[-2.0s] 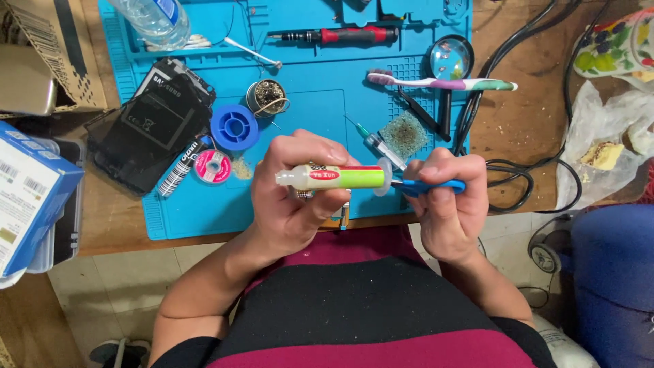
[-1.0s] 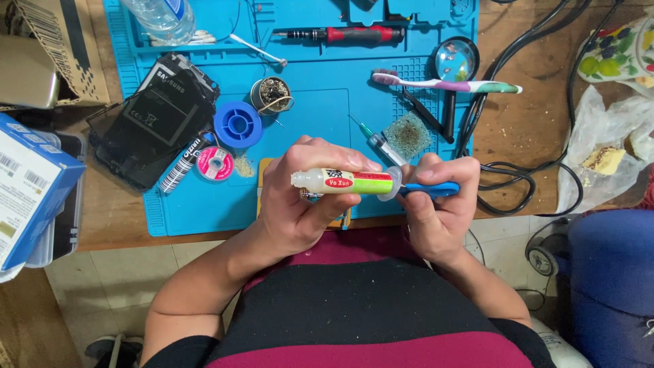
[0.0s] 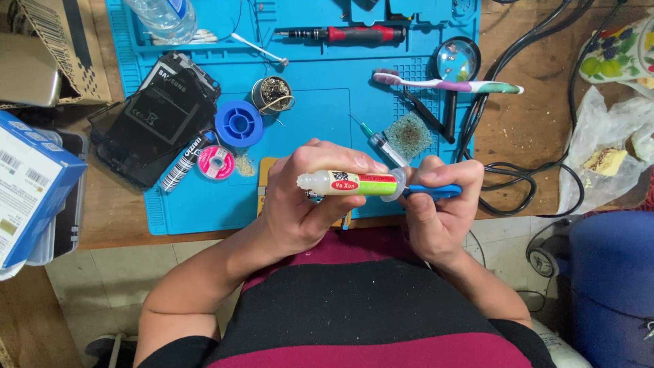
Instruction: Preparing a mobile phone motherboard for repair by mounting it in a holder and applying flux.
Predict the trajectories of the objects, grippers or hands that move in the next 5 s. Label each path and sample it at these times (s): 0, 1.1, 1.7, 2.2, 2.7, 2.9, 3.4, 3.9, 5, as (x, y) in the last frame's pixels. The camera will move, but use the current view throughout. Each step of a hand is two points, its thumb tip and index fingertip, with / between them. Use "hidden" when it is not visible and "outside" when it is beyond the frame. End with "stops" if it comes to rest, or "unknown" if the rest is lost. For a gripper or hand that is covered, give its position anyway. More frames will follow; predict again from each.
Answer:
flux tube with green label: (349, 183) (333, 178) (359, 184) (429, 173) (383, 179) (391, 178) (406, 182) (419, 183) (388, 193)
blue-handled scissors: (425, 191) (444, 162) (390, 136) stops
left hand: (360, 204)/(354, 165) (344, 197)/(330, 161) (365, 203)/(367, 167) (356, 199)/(320, 123) (327, 220)/(303, 145) (315, 225)/(302, 144) (309, 223)/(306, 142) (309, 228)/(303, 144) (314, 220)/(292, 204)
right hand: (420, 197)/(431, 184) (445, 161)/(456, 154) (382, 201)/(417, 152) (434, 196)/(462, 173) (382, 192)/(394, 169) (391, 189)/(405, 167) (410, 194)/(424, 173) (423, 198)/(439, 173) (384, 205)/(400, 186)

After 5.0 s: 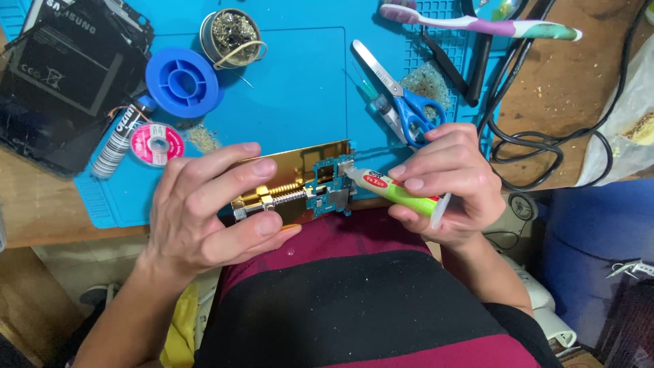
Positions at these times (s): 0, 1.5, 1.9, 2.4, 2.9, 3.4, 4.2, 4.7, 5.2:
right hand: (390, 208)/(414, 184) (384, 217)/(404, 191) (383, 213)/(404, 189) (385, 217)/(403, 193) (385, 215)/(406, 194) (390, 209)/(410, 191) stops

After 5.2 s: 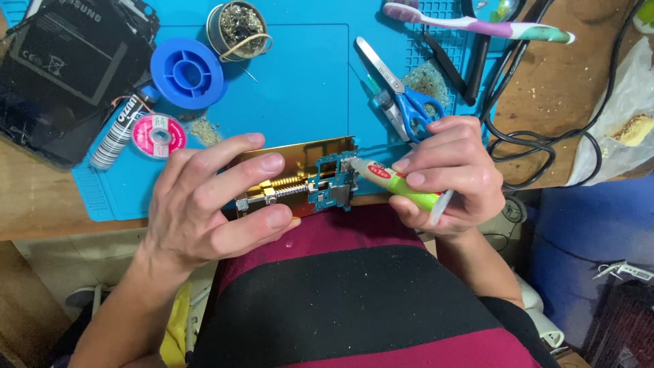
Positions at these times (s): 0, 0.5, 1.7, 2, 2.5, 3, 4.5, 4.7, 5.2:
flux tube with green label: (398, 183) (387, 188) (395, 186) (424, 179) (410, 191) (277, 197) (344, 179) (343, 189) (342, 197)
blue-handled scissors: (404, 95) (404, 95) (404, 95) (404, 95) (404, 95) (404, 95) (437, 197) (433, 203) (432, 203)
gold holder with clamped phone motherboard: (293, 182) (294, 181) (297, 176) (302, 171) (320, 206) stops
left hand: (298, 215)/(280, 208) (297, 214)/(279, 205) (305, 209)/(277, 194) (305, 200)/(285, 157) (318, 234)/(295, 135) (299, 203)/(292, 174) (357, 213)/(331, 155) (357, 224)/(326, 164) (363, 228)/(333, 170)
right hand: (394, 200)/(416, 182) (383, 208)/(404, 186) (384, 200)/(409, 183) (422, 199)/(446, 171) (427, 205)/(464, 189) (412, 150)/(427, 117) (411, 200)/(431, 185) (410, 208)/(436, 190) (408, 211)/(431, 192)

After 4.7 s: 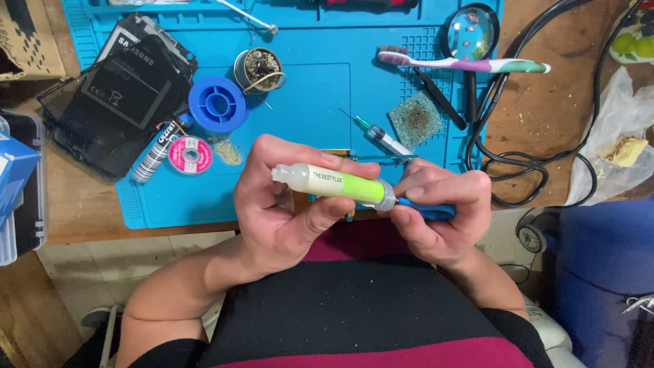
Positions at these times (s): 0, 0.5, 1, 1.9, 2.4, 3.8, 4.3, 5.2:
flux tube with green label: (335, 184) (334, 190) (301, 171) (400, 183) (413, 156) (389, 178) (393, 180) (389, 183)
blue-handled scissors: (424, 210) (422, 211) (443, 199) (417, 103) stops
gold holder with clamped phone motherboard: (321, 200) (321, 200) (321, 200) (321, 200) (307, 179) (307, 181) (309, 184) (313, 183)
left hand: (346, 211)/(323, 165) (351, 215)/(328, 170) (323, 197)/(300, 151) (357, 231)/(332, 120) (330, 210)/(309, 145) (306, 176)/(309, 179) stops
right hand: (399, 210)/(421, 194) (398, 213)/(417, 196) (435, 198)/(455, 188) (423, 196)/(422, 163) (434, 163)/(430, 145) (404, 191)/(405, 168) (407, 194)/(405, 169) (398, 205)/(399, 176)

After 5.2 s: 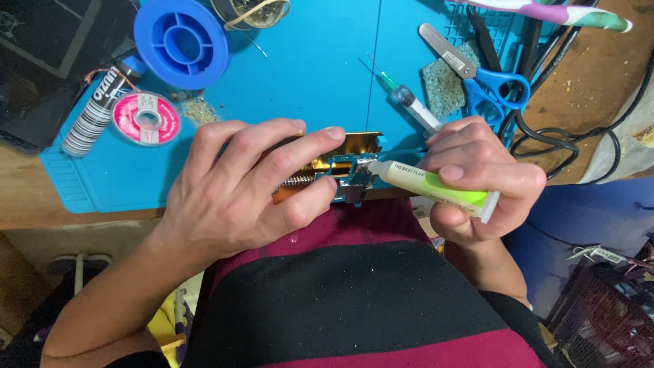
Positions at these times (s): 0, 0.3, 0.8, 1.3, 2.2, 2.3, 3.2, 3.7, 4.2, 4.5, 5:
flux tube with green label: (433, 185) (437, 182) (506, 159) (426, 196) (262, 219) (260, 220) (264, 160) (293, 145) (290, 145) stops
small syringe with green needle: (417, 109) (417, 109) (417, 109) (417, 109) (414, 103) (416, 103) (447, 148) (435, 141) (426, 132) stops
left hand: (324, 169)/(331, 179) (321, 166)/(331, 178) (345, 192)/(322, 162) (362, 254)/(351, 149) (304, 242)/(293, 202) (296, 243)/(292, 209) (296, 182)/(301, 156) (327, 152)/(309, 144) (323, 148)/(306, 139) (320, 148)/(305, 139) (317, 143)/(305, 137)
right hand: (446, 218)/(446, 175) (449, 216)/(458, 173) (499, 180)/(547, 166) (406, 224)/(441, 222) (418, 111)/(458, 97) (419, 104)/(453, 94) (445, 165)/(458, 137) (436, 151)/(450, 134) (429, 142)/(440, 127) (428, 143)/(441, 126) (437, 141)/(448, 127)

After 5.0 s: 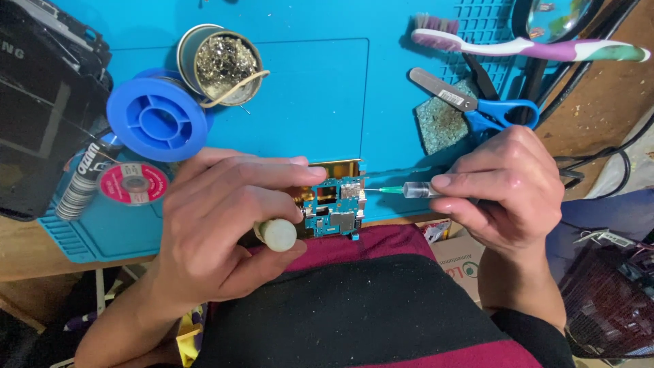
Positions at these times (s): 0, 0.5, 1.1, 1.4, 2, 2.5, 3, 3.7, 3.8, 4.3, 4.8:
small syringe with green needle: (423, 190) (418, 187) (421, 181) (418, 180) (412, 179) (418, 179) (420, 179) (405, 177) (409, 178) (419, 175) (430, 177)
right hand: (433, 199)/(445, 183) (427, 198)/(440, 182) (431, 194)/(437, 170) (428, 192)/(433, 169) (417, 194)/(422, 168) (426, 192)/(428, 169) (430, 191)/(430, 169) (413, 190)/(415, 166) (416, 190)/(419, 167) (426, 187)/(428, 164) (440, 189)/(446, 166)

